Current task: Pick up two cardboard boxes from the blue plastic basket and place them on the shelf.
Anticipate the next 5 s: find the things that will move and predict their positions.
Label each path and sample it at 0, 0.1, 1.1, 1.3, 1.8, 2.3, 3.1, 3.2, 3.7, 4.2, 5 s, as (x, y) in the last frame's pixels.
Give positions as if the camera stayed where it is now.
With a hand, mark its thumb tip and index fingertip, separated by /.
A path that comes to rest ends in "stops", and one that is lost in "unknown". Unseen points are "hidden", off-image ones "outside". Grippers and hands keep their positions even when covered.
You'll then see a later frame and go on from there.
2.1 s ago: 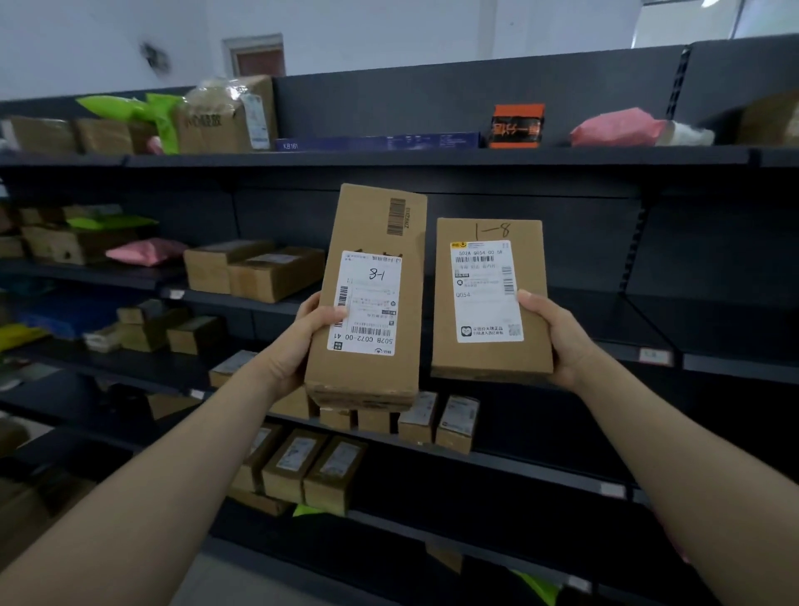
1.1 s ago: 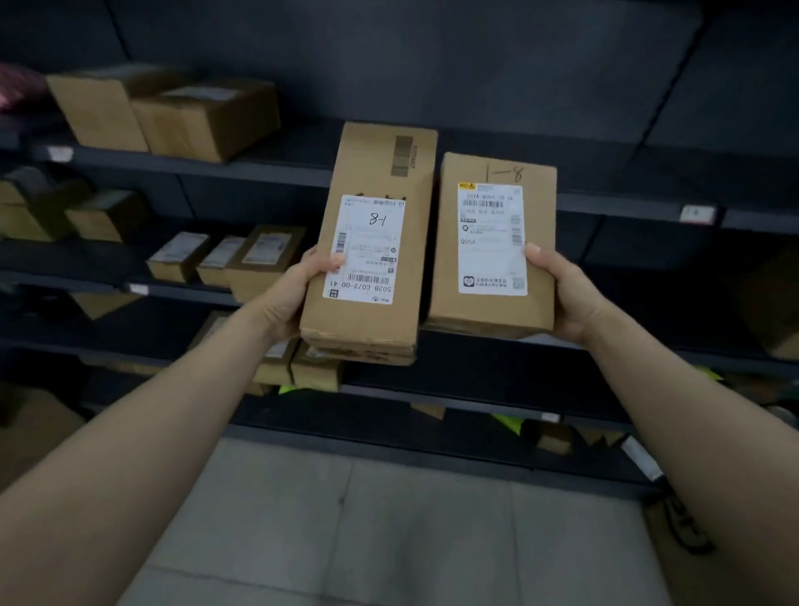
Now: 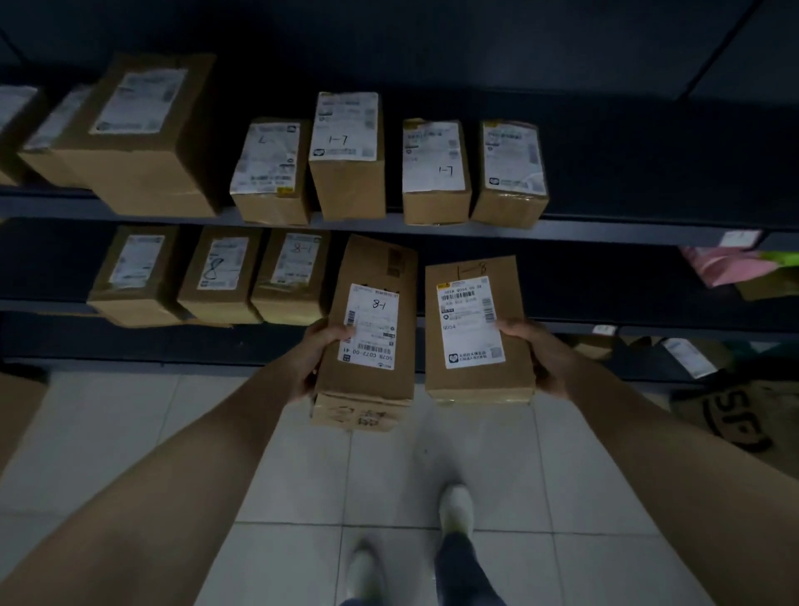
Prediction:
long cardboard box marked 8-1: (368, 331) (373, 316) (385, 278) (387, 270) hidden hidden hidden hidden hidden hidden hidden
cardboard box marked 1-8: (477, 329) (469, 317) (456, 282) (456, 282) hidden hidden hidden hidden hidden hidden hidden
left hand: (359, 334)/(347, 325) (365, 318)/(355, 311) (399, 287)/(392, 269) (463, 290)/(465, 274) unknown
right hand: (489, 327)/(491, 323) (481, 313)/(482, 313) (480, 294)/(485, 288) (502, 293)/(505, 272) unknown

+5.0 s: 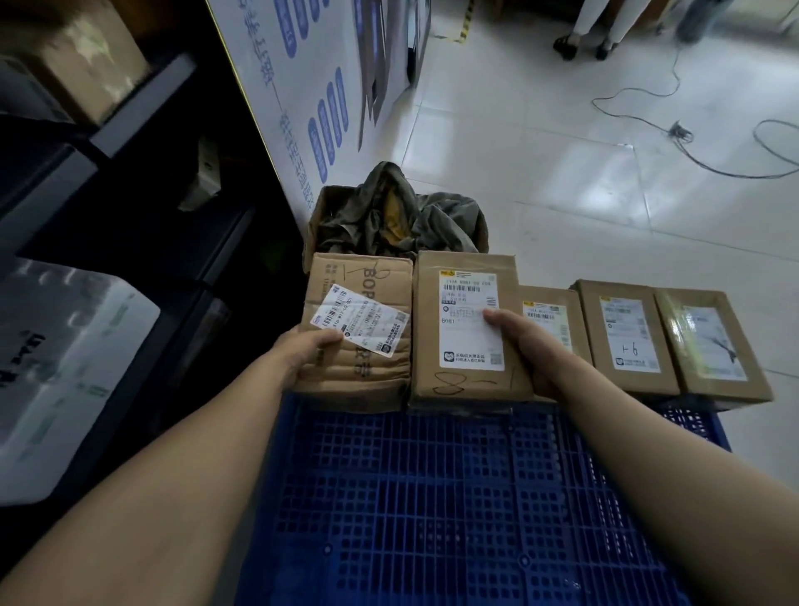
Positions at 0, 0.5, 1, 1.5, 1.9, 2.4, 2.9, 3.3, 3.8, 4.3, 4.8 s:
crumpled BOPP-printed cardboard box: (357, 330) (354, 341) (346, 349) (266, 255) outside hidden hidden hidden hidden hidden hidden
taped cardboard box marked 8-1: (467, 329) (468, 335) (466, 348) (452, 234) outside hidden hidden hidden hidden hidden hidden
left hand: (342, 333)/(331, 327) (333, 352)/(321, 353) (314, 363)/(327, 372) (161, 266)/(196, 274) unknown
right hand: (477, 317)/(481, 322) (476, 322)/(478, 326) (477, 338)/(469, 339) (493, 215)/(451, 227) outside unknown

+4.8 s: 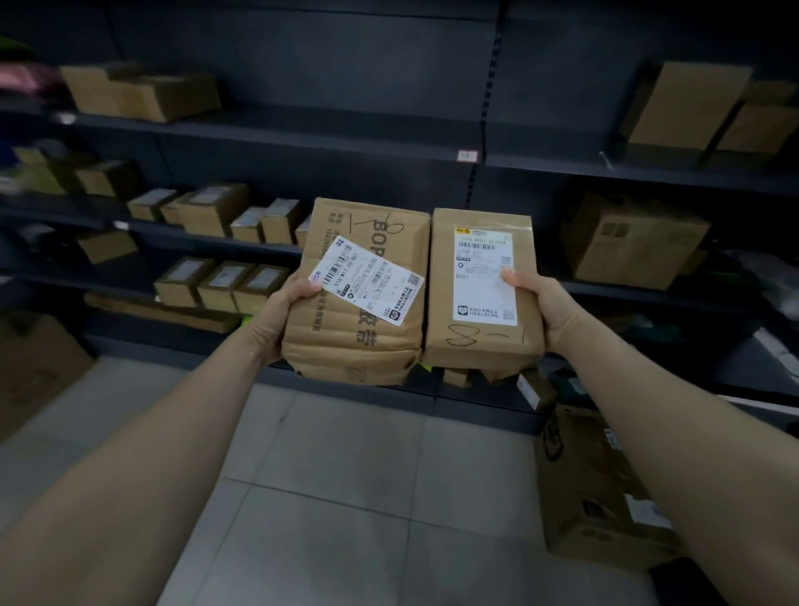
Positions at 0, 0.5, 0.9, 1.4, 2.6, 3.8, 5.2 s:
crumpled BOPP-printed cardboard box: (360, 290) (334, 261) (298, 244) (240, 215) (308, 283) (291, 243) (196, 72)
taped cardboard box marked 8-1: (483, 292) (427, 259) (395, 244) (351, 236) (377, 310) (385, 313) (385, 313)
left hand: (326, 288)/(329, 281) (308, 265)/(308, 262) (276, 250)/(278, 244) (223, 220)/(230, 217) (286, 293)/(297, 292) (269, 248)/(282, 254) (189, 54)/(202, 77)
right hand: (497, 279)/(491, 276) (432, 248)/(433, 239) (395, 231)/(400, 224) (346, 222)/(357, 214) (374, 300)/(378, 304) (355, 229)/(358, 218) (214, 26)/(218, 8)

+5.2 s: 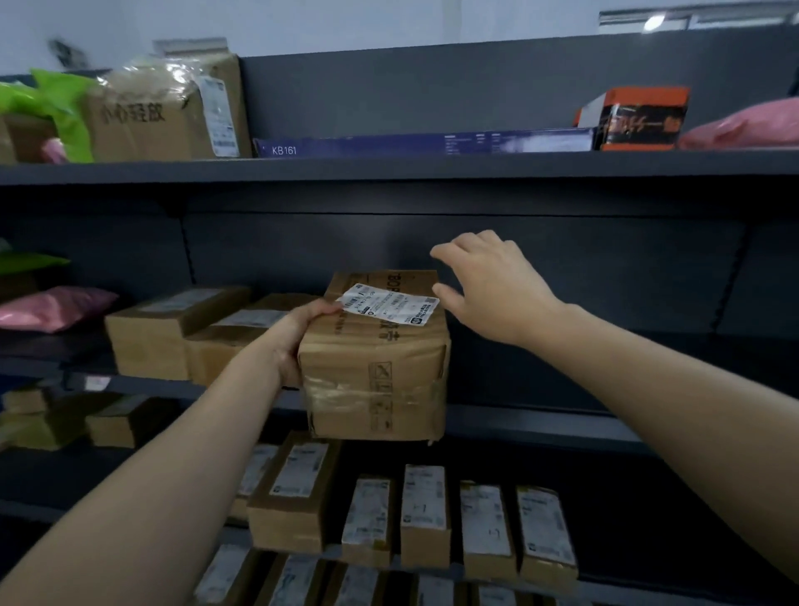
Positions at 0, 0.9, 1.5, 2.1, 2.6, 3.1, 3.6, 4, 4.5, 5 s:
left hand: (349, 309)/(352, 332) (541, 280)/(540, 257) unknown
right hand: (434, 280)/(433, 247) (564, 303)/(583, 255) unknown

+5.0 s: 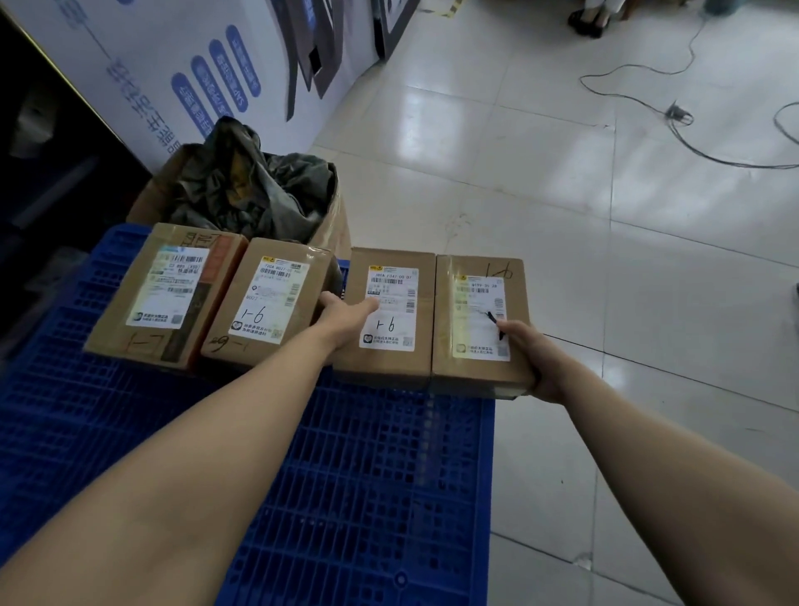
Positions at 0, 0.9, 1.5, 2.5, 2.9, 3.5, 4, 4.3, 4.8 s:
plain cardboard box marked 1-6: (387, 316) outside hidden hidden hidden hidden hidden hidden hidden
yellow-taped cardboard box with black mark: (482, 324) outside hidden hidden hidden hidden hidden hidden hidden
left hand: (377, 298)/(330, 297) outside unknown
right hand: (491, 326)/(491, 326) outside unknown

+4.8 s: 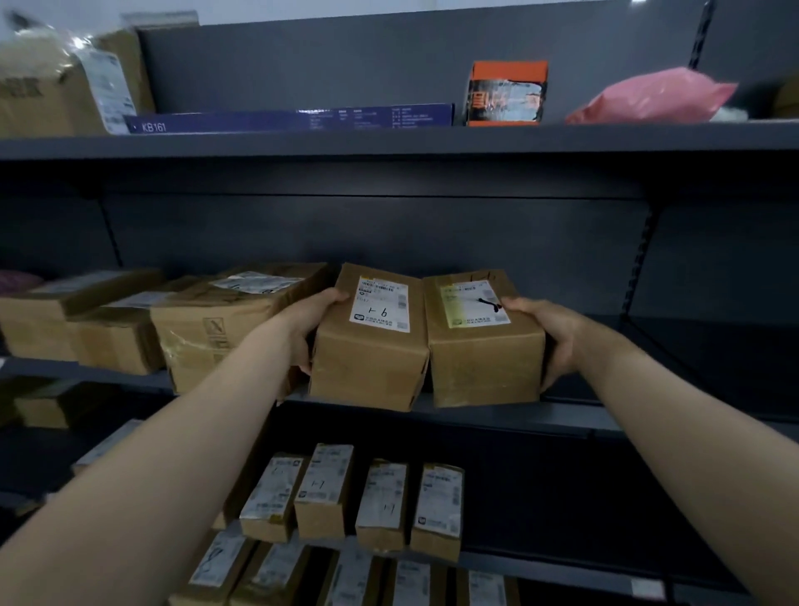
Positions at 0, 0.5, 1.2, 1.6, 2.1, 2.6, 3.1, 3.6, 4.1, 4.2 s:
left hand: (353, 294)/(348, 320) (374, 270)/(370, 255) unknown
right hand: (491, 302)/(504, 327) (484, 284)/(507, 283) unknown

